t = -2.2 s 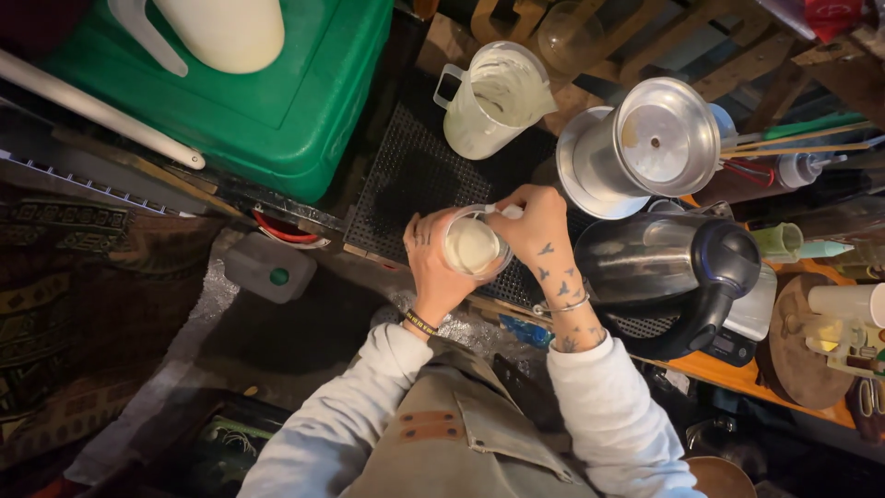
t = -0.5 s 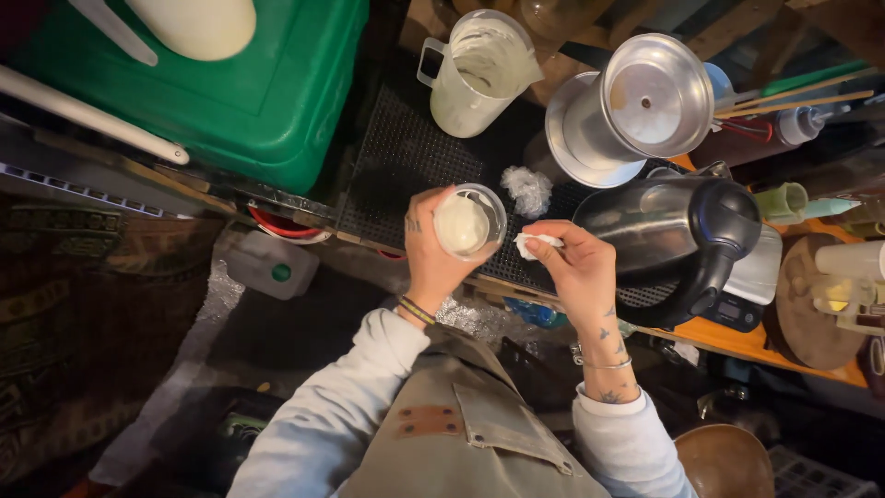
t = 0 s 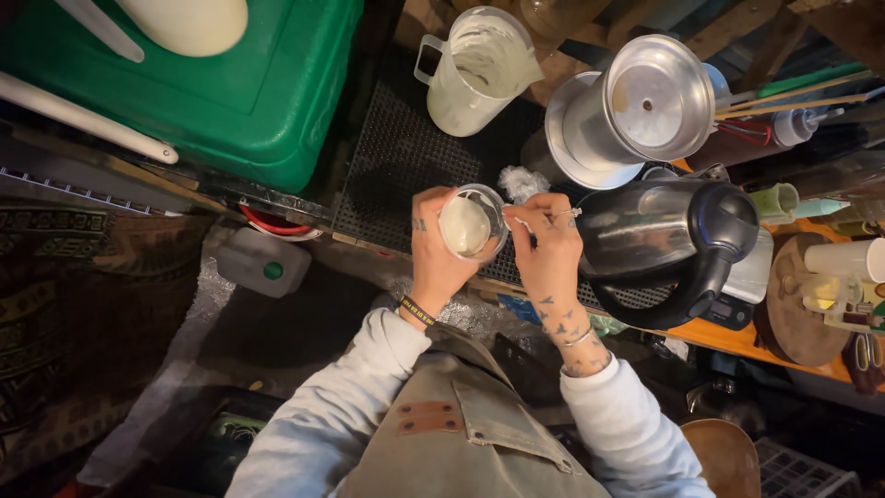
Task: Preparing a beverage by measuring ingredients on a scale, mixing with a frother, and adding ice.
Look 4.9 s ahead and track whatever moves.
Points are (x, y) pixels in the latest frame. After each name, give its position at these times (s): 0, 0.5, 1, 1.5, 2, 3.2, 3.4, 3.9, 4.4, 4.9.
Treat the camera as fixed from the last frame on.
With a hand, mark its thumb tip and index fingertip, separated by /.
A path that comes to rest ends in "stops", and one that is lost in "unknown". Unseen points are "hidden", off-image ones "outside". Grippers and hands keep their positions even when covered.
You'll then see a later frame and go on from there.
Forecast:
clear plastic cup with cream-topped drink: (472, 224) (472, 225) (463, 220) (454, 218) (453, 222) (458, 216) (459, 217) (476, 235) (481, 237) (456, 216)
small wadded white tissue: (521, 224) (502, 217) (489, 201) (462, 191) (442, 197) (535, 264) (561, 250) (538, 217) (538, 225) (582, 330)
left hand: (496, 239)/(454, 196) (495, 247)/(459, 197) (481, 257)/(453, 192) (466, 257)/(457, 183) (462, 262)/(459, 184) (474, 263)/(450, 186) (479, 254)/(447, 190) (496, 252)/(448, 228) (498, 248)/(455, 229) (483, 243)/(430, 199)
right hand: (510, 215)/(507, 212) (498, 219)/(502, 208) (489, 194)/(489, 197) (462, 182)/(464, 180) (439, 187)/(438, 186) (548, 274)/(552, 267) (554, 262)/(567, 272) (534, 229)/(531, 224) (532, 242)/(526, 232) (585, 342)/(607, 333)

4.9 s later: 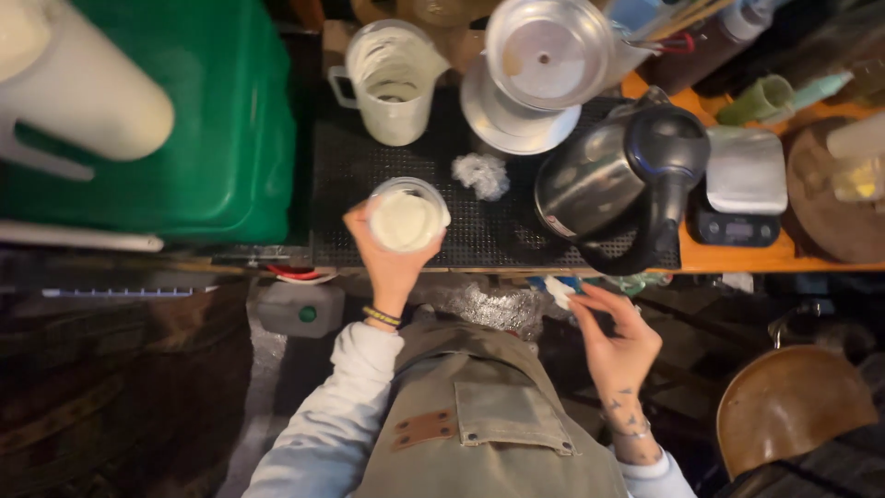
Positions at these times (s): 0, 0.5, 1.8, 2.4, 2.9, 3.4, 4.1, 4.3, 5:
clear plastic cup with cream-topped drink: (407, 217) (563, 327) hidden hidden outside outside (795, 390) (788, 394) (822, 357)
small wadded white tissue: (559, 290) (724, 486) hidden hidden hidden hidden hidden hidden hidden
white wet wipe sheet: hidden hidden hidden outside outside outside (842, 344) (868, 356) (840, 325)
left hand: (442, 234)/(376, 209) (594, 369)/(570, 296) unknown
right hand: (567, 302)/(582, 286) outside outside outside outside outside (846, 358)/(847, 320) (865, 363)/(877, 296) (842, 339)/(841, 336)

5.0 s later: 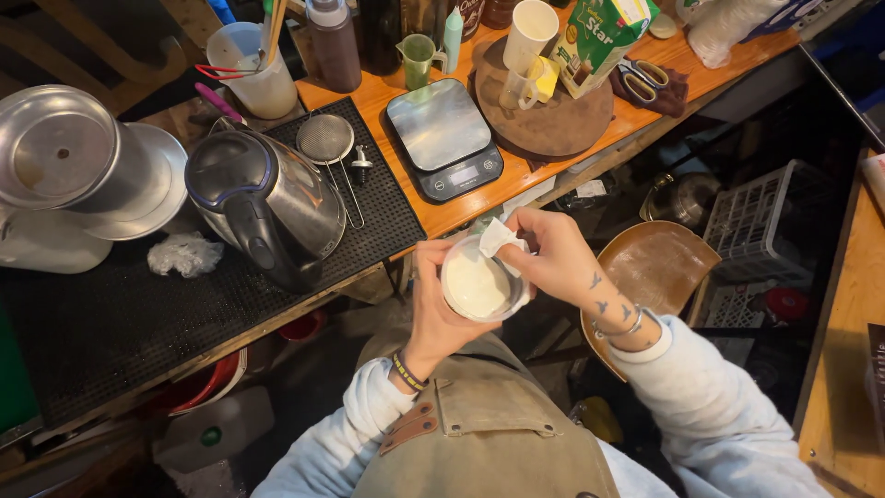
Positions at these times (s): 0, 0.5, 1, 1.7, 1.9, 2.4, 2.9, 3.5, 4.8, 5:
clear plastic cup with cream-topped drink: (484, 278) (482, 284) (464, 269) (434, 248) (420, 276) (129, 336) (110, 321) stops
white wet wipe sheet: (498, 238) (486, 243) (487, 230) (501, 276) (511, 260) (425, 302) (327, 321) (345, 296) (346, 276) (351, 283)
left hand: (510, 314)/(452, 262) (498, 329)/(462, 234) (493, 279)/(442, 230) (459, 250)/(398, 222) (456, 303)/(383, 245) (175, 321)/(64, 345) (225, 355)/(185, 350) (337, 311)/(333, 302) (347, 290)/(362, 285) (343, 294)/(375, 295)
right hand: (505, 250)/(504, 247) (499, 247)/(497, 247) (495, 240)/(499, 242) (507, 256)/(504, 254) (518, 254)/(519, 245) (432, 298)/(428, 283) (335, 314)/(334, 299) (361, 288)/(352, 266) (447, 261)/(411, 208) (431, 292)/(413, 214)

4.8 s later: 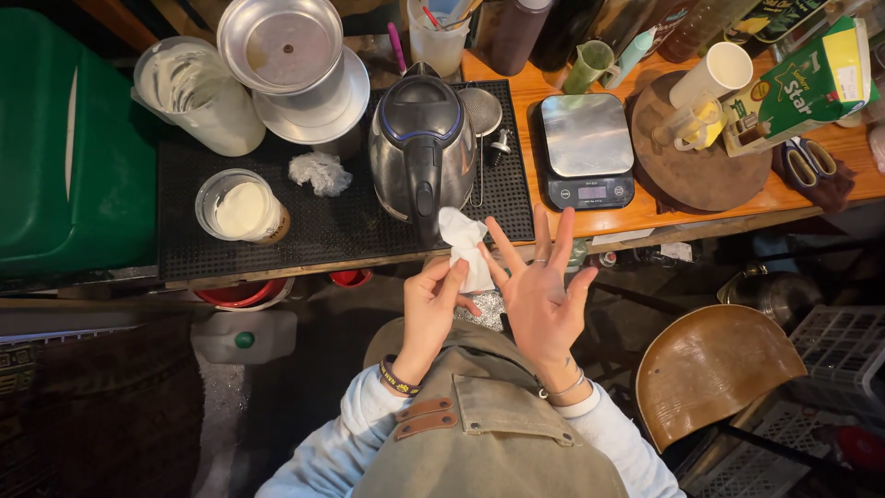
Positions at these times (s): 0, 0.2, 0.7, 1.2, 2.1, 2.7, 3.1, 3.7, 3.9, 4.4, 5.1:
white wet wipe sheet: (466, 248) (473, 256) (474, 262) (470, 257) (504, 293) (531, 324) outside hidden hidden hidden hidden
crumpled plastic wrap: (319, 173) (319, 173) (319, 173) (319, 173) (319, 173) (319, 173) (319, 173) (319, 173) (319, 173) (514, 337) outside
left hand: (464, 261)/(476, 262) (463, 263)/(488, 276) (490, 273)/(482, 288) (482, 267)/(484, 273) (508, 295)/(499, 320) (532, 323)/(533, 335) (518, 341)/(524, 329) (368, 268)/(366, 242) (369, 229)/(350, 198) (511, 362)/(515, 353) (508, 340)/(523, 330)
right hand: (595, 271)/(569, 208) (580, 295)/(576, 214) (540, 364)/(558, 248) (586, 312)/(571, 223) (511, 291)/(546, 234) (540, 324)/(541, 316) outside (575, 435)/(583, 435) (588, 373)/(596, 363) (522, 366)/(527, 348) outside

